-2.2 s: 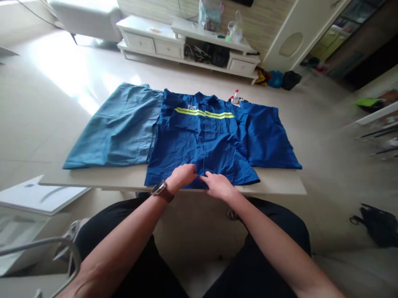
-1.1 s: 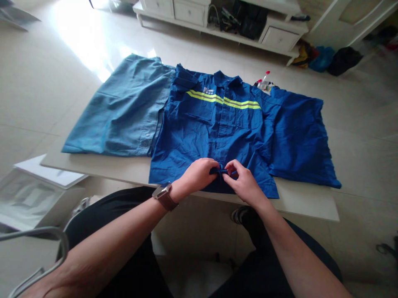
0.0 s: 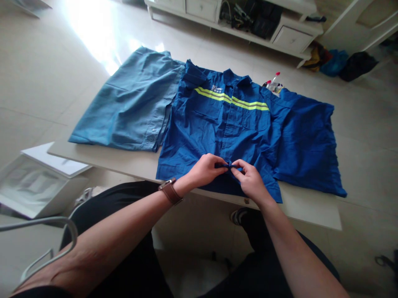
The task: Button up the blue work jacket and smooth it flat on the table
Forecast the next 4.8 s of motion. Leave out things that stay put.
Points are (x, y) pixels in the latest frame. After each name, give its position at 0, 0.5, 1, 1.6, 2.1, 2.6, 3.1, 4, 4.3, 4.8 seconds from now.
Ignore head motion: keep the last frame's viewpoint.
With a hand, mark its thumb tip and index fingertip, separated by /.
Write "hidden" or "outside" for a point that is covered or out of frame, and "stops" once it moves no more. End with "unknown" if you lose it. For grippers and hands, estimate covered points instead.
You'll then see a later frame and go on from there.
blue work jacket with yellow reflective stripes: (225, 132) (225, 131) (223, 130) (223, 129) (223, 130) (222, 131) (224, 136) (223, 143) stops
left hand: (227, 169)/(229, 169) (232, 172)/(222, 180) (229, 169)/(225, 179) (219, 163)/(216, 171) (229, 201)/(225, 209) (222, 169)/(222, 170) (226, 178)/(229, 180) (223, 168)/(226, 168) (223, 170)/(228, 168) (227, 173)/(229, 173)
right hand: (230, 168)/(230, 172) (233, 163)/(235, 167) (227, 165)/(230, 168) (236, 165)/(236, 166) (242, 172)/(246, 177) (223, 182)/(227, 184) (225, 172)/(228, 169) (228, 164)/(230, 170) stops

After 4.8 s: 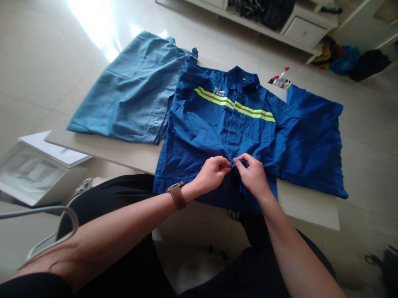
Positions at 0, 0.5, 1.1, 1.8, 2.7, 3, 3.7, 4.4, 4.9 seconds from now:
blue work jacket with yellow reflective stripes: (228, 139) (227, 143) (225, 147) (223, 147) (223, 147) (223, 147) (224, 148) (223, 149) (223, 151)
left hand: (230, 169)/(232, 170) (220, 184)/(221, 186) (216, 201)/(213, 200) (231, 173)/(222, 166) (218, 167)/(223, 168) (219, 166)/(224, 167) (215, 174)/(218, 174) (215, 182)/(216, 183) (215, 187)/(216, 185)
right hand: (234, 158)/(235, 164) (240, 161)/(252, 159) (237, 169)/(230, 164) (228, 165)/(228, 169) (229, 168)/(225, 168) (230, 168)/(225, 166) (241, 162)/(235, 157) (230, 170)/(219, 159) (240, 168)/(231, 164)

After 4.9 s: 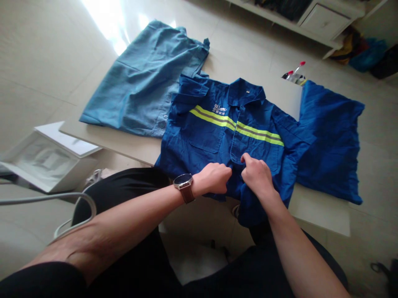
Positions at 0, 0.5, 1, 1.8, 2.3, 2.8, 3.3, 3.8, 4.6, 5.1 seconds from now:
blue work jacket with yellow reflective stripes: (232, 149) (233, 149) (231, 148) (231, 152) (231, 155) (228, 157) (227, 158) (228, 161) (225, 158) (222, 162)
left hand: (222, 185)/(224, 183) (237, 170)/(230, 163) (227, 159)/(231, 159) (222, 171)/(226, 173) (222, 181)/(222, 181) (236, 167)/(229, 160) (229, 161)/(234, 162) (223, 167)/(227, 168) (235, 175)/(229, 174) (240, 162)/(232, 158)
right hand: (249, 167)/(240, 162) (240, 160)/(237, 161) (239, 160)/(234, 158) (252, 162)/(250, 158) (238, 164)/(239, 166) (243, 165)/(239, 157) (239, 160)/(238, 160) (255, 158)/(254, 151) (251, 161)/(247, 153) (240, 155)/(241, 155)

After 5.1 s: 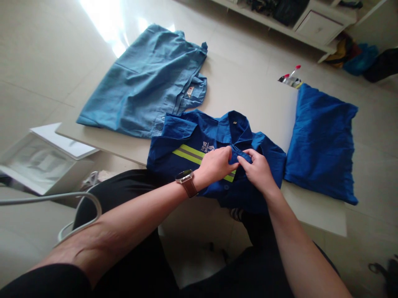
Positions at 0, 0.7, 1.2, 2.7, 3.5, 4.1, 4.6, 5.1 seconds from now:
blue work jacket with yellow reflective stripes: (221, 164) (221, 165) (222, 164) (237, 149) (231, 146) (233, 138) stops
left hand: (238, 163)/(230, 159) (230, 157)/(237, 159) (210, 135)/(212, 123) (227, 44)/(223, 1) (211, 157)/(211, 142) (218, 145)/(219, 131) (212, 152)/(210, 136) (208, 171)/(206, 151)
right hand: (238, 157)/(239, 156) (244, 154)/(243, 159) (246, 154)/(241, 155) unknown

